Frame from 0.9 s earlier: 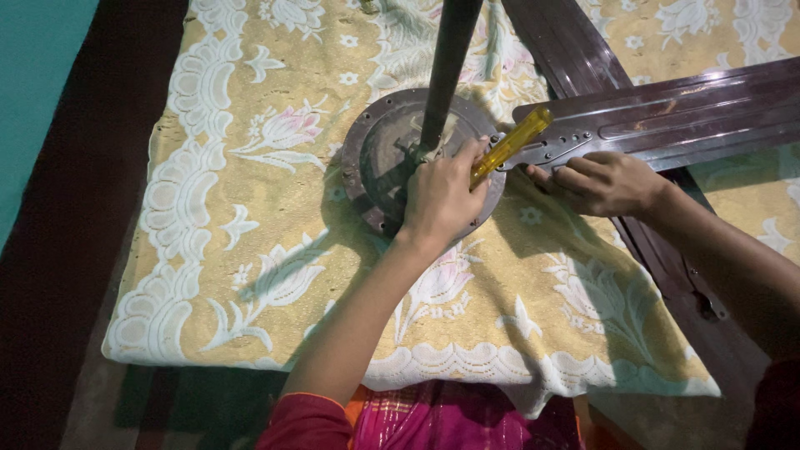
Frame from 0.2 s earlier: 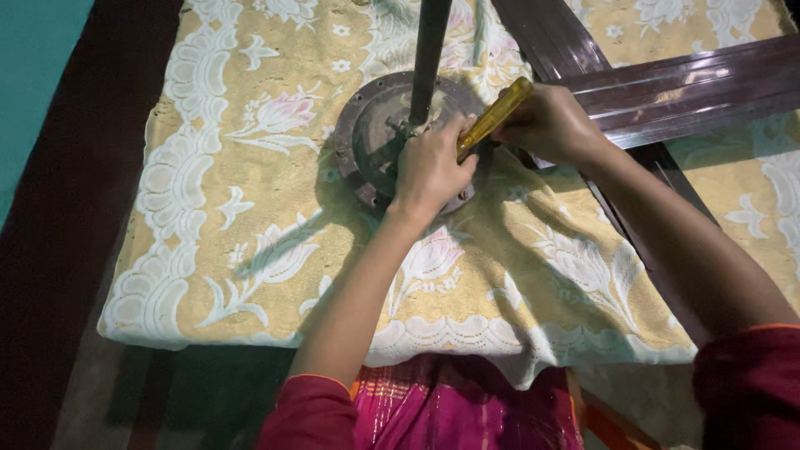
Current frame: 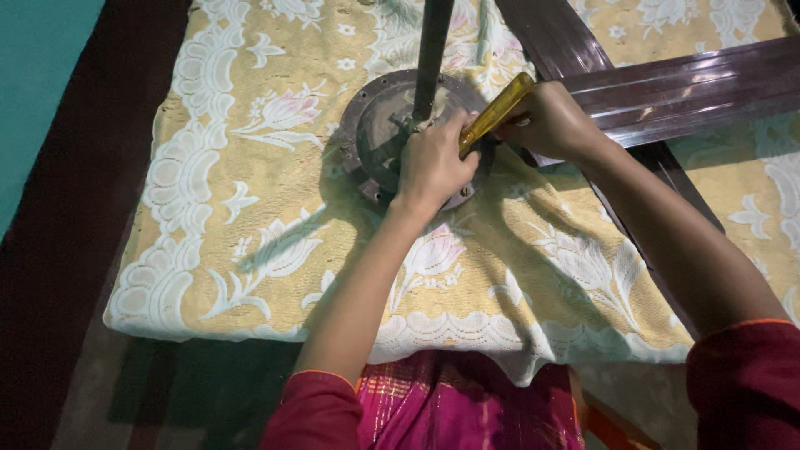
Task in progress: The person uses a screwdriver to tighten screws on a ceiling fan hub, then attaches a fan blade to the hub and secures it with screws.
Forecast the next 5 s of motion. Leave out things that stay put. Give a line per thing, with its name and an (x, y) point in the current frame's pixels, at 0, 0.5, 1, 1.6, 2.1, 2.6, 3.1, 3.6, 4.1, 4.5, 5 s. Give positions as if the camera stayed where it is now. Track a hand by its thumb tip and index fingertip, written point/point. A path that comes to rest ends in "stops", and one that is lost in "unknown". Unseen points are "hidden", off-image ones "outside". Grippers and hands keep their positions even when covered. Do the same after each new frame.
yellow-handled screwdriver: (492, 116) (489, 108) (492, 103) (490, 107) (491, 108) (487, 101) stops
right hand: (502, 131)/(494, 119) (499, 131)/(489, 124) (496, 131)/(489, 121) (485, 133)/(484, 122) (509, 148)/(490, 129) (514, 195)/(509, 190) (507, 126)/(493, 118) (499, 130)/(489, 124) (496, 124)/(489, 118) (491, 131)/(486, 119) (480, 130)/(476, 120)

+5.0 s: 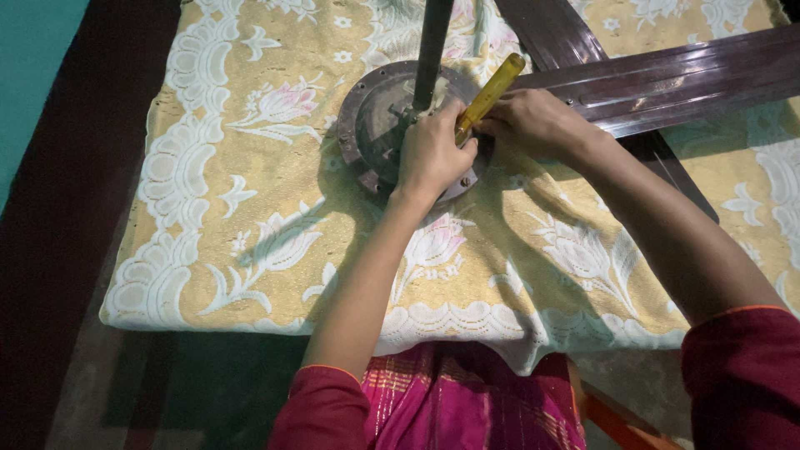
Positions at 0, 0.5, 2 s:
yellow-handled screwdriver: (488, 96) (491, 94) (572, 33)
left hand: (475, 138)/(464, 113) (475, 137)/(464, 112) (542, 86)/(525, 48)
right hand: (480, 127)/(476, 118) (498, 130)/(488, 119) (587, 12)/outside

